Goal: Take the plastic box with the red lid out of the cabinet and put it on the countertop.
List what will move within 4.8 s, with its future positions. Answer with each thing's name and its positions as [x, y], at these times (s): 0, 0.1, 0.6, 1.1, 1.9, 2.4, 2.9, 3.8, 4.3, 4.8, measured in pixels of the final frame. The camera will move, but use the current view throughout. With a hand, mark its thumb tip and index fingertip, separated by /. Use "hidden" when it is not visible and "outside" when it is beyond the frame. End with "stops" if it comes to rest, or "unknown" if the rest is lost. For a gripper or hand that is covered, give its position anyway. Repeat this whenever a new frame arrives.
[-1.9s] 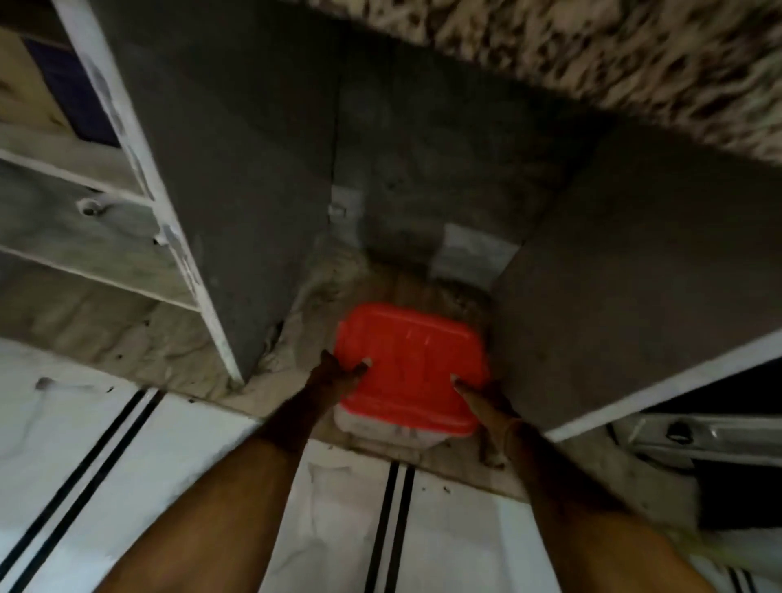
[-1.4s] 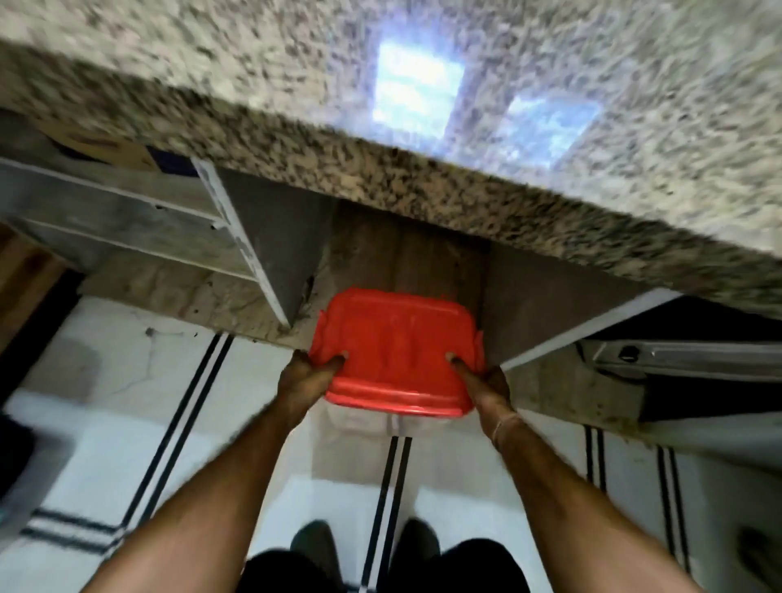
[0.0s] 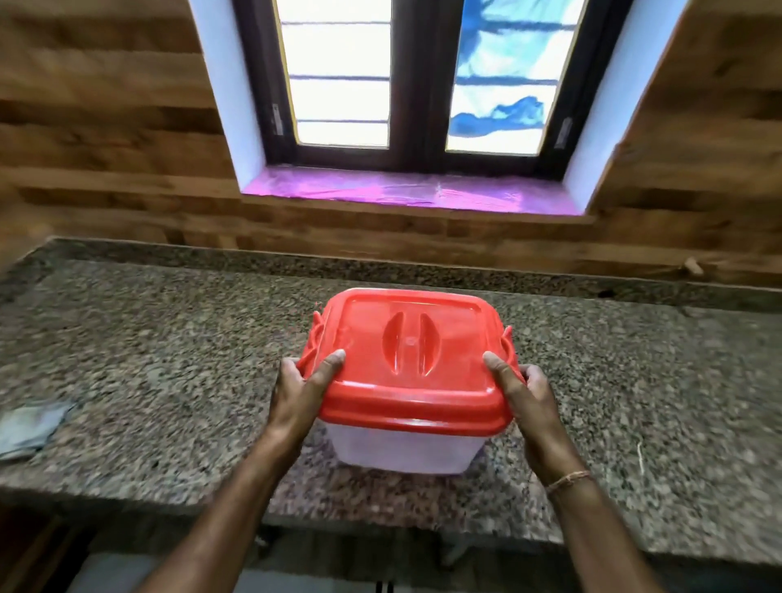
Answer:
clear plastic box: [407, 416] [421, 393] [428, 347] [406, 335] [406, 335] [406, 335] [406, 335] [437, 337] [430, 342] [426, 355]
red plastic lid: [412, 352] [420, 343] [426, 327] [422, 320] [421, 322] [418, 298] [546, 297] [571, 392] [556, 403] [572, 400]
left hand: [342, 351]/[319, 362] [358, 340]/[334, 353] [343, 298]/[352, 329] [349, 283]/[343, 294] [360, 291]/[347, 289] [365, 274]/[338, 261] [472, 245]/[449, 250] [514, 321]/[489, 301] [509, 315]/[483, 295] [523, 306]/[478, 291]
right hand: [486, 354]/[496, 365] [489, 345]/[500, 357] [484, 302]/[504, 304] [488, 297]/[492, 327] [500, 296]/[494, 308] [484, 282]/[518, 271] [607, 313]/[616, 295] [615, 391]/[627, 379] [607, 407]/[621, 395] [597, 355]/[609, 346]

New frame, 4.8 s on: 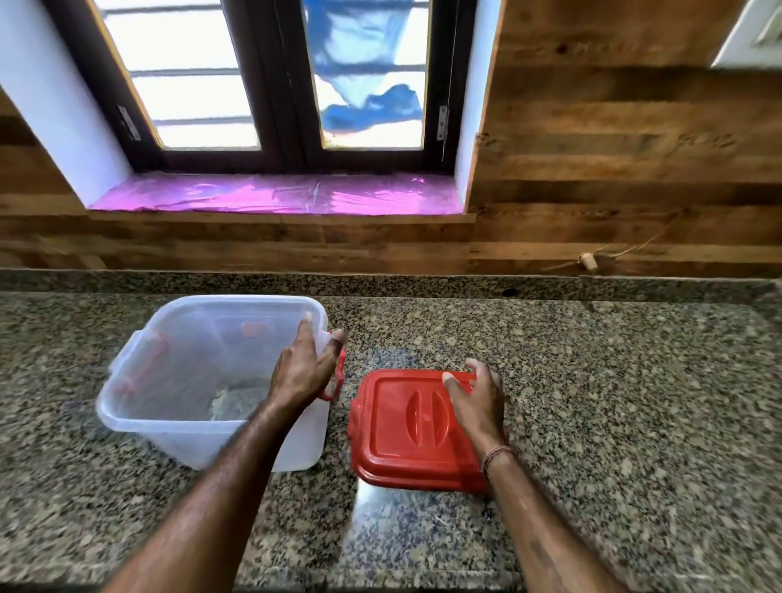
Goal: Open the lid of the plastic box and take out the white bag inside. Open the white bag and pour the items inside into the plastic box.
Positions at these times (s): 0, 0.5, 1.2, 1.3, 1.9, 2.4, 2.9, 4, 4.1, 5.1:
white zipper bag: hidden outside outside outside outside outside outside [15, 359] [32, 388] [36, 409]
left hand: [340, 330]/[306, 312] outside outside outside unknown
right hand: [445, 374]/[466, 360] [81, 331]/[97, 313] outside outside outside outside outside outside [15, 312]/[33, 306] outside

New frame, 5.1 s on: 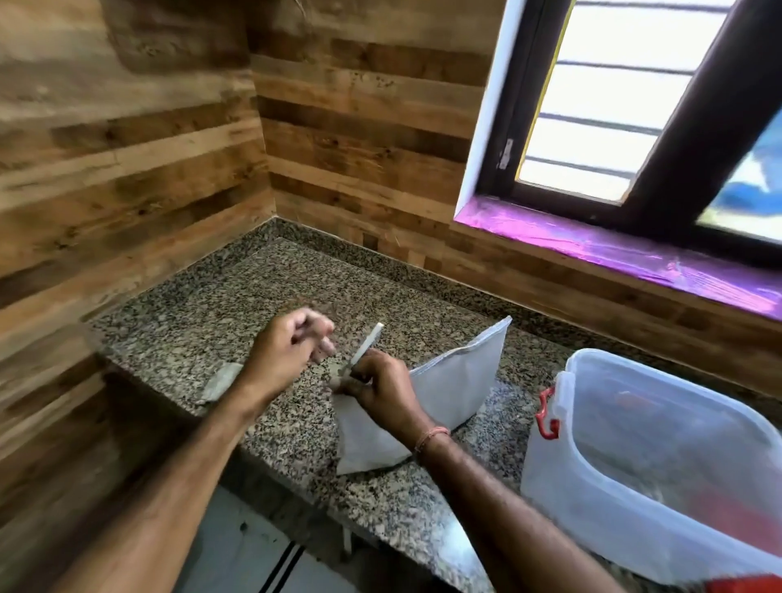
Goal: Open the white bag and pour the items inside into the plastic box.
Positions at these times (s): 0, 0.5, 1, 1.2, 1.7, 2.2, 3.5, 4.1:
white zipper bag: [428, 397] [418, 407] [412, 413] [418, 418] [429, 411] stops
left hand: [330, 330]/[335, 332] [353, 401]/[334, 408] [409, 397]/[394, 371] [424, 388]/[406, 387] [442, 369]/[423, 372] [384, 414]/[378, 380] [355, 435]/[346, 414] [379, 431]/[371, 408]
right hand: [330, 384]/[355, 394] [350, 381]/[372, 391] [437, 344]/[451, 361] [455, 346]/[471, 359] [517, 318]/[514, 325] [494, 315]/[494, 326] [493, 338]/[492, 325] [491, 346]/[489, 352]

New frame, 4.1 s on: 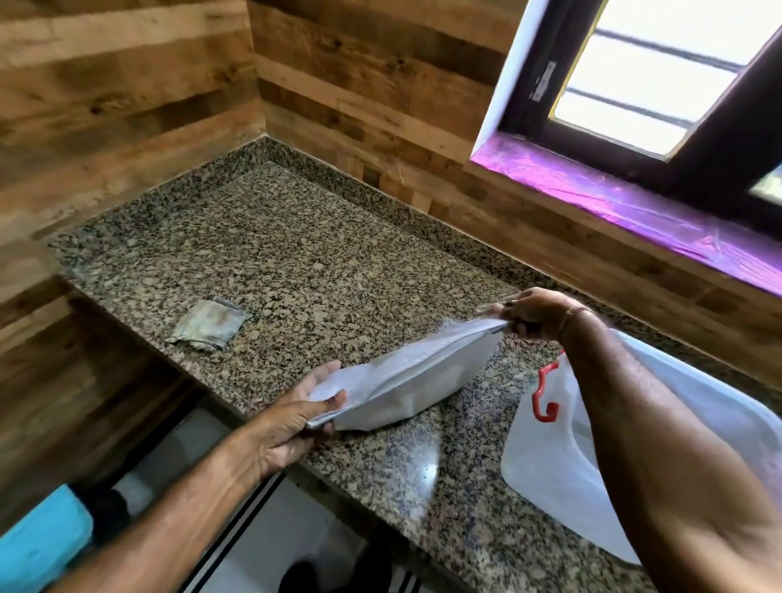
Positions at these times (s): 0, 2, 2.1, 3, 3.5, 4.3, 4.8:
white zipper bag: [413, 377] hidden [384, 401] [695, 295] [725, 404] [682, 413] [719, 425]

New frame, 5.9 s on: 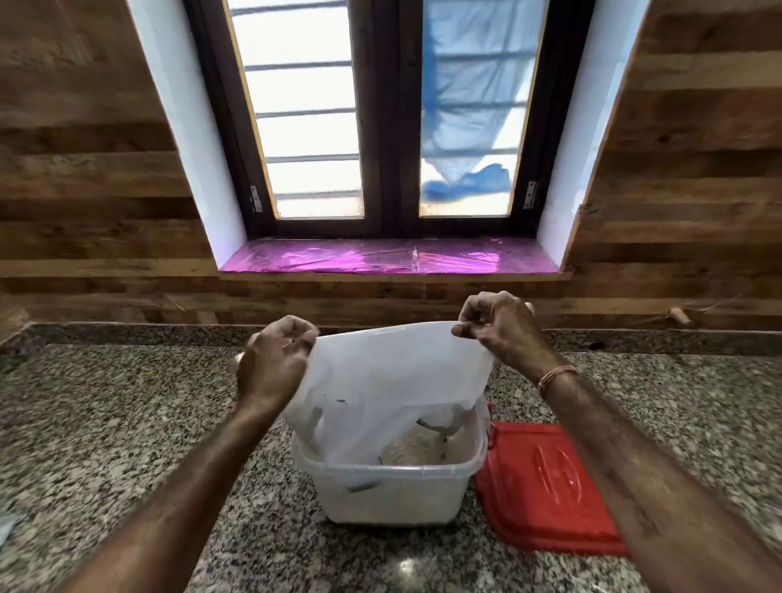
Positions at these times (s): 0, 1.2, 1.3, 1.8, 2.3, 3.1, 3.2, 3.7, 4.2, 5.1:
white zipper bag: [385, 385] [388, 367] [388, 366] [389, 365] [386, 372] [381, 363] [381, 365] [376, 368] [378, 376] [371, 364]
left hand: [315, 335]/[314, 339] [446, 281]/[435, 285] [434, 275]/[426, 281] [425, 276]/[423, 282] [442, 288]/[438, 296] [410, 284]/[408, 296] [408, 284]/[407, 302] [422, 295]/[412, 305] [390, 319]/[371, 320] [334, 321]/[319, 314]
right hand: [448, 330]/[465, 329] [447, 307]/[447, 311] [447, 332]/[451, 341] [449, 309]/[448, 319] [445, 298]/[452, 307] [461, 333]/[459, 334] [468, 300]/[481, 281] [451, 325]/[450, 307] [422, 309]/[430, 294] [360, 302]/[373, 307]

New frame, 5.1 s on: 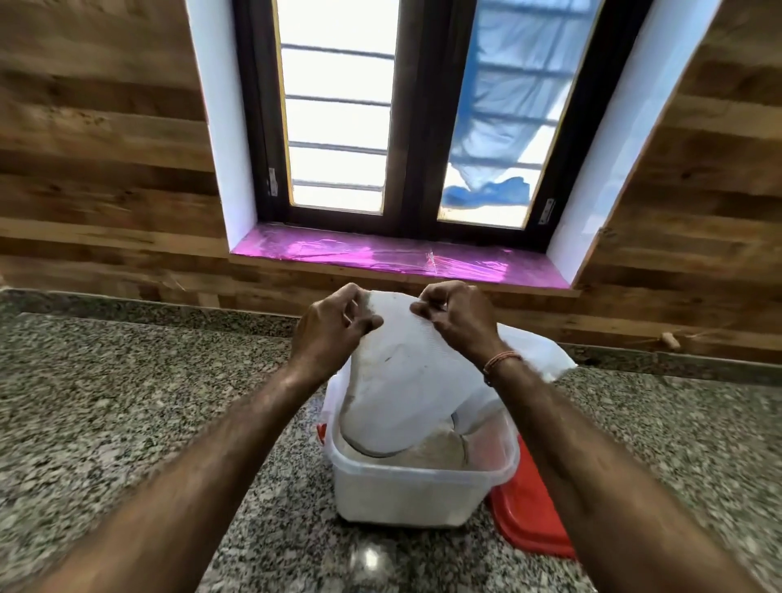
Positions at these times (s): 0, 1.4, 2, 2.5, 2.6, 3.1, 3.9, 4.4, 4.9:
white zipper bag: [415, 367] [433, 371] [420, 368] [438, 358] [438, 352] [412, 347] [416, 339] [416, 331] [413, 327]
left hand: [383, 321]/[366, 312] [371, 399]/[367, 369] [374, 334]/[370, 334] [368, 320]/[365, 318] [358, 315]/[358, 313] [323, 325]/[321, 320] [336, 359]/[329, 350] [343, 354]/[329, 346] [339, 343]/[326, 337]
right hand: [407, 303]/[418, 310] [415, 293]/[426, 297] [429, 334]/[439, 318] [533, 315]/[550, 331] [543, 301]/[549, 314] [502, 322]/[496, 324] [501, 326]/[500, 330] [492, 346]/[488, 348] [493, 352]/[486, 354]

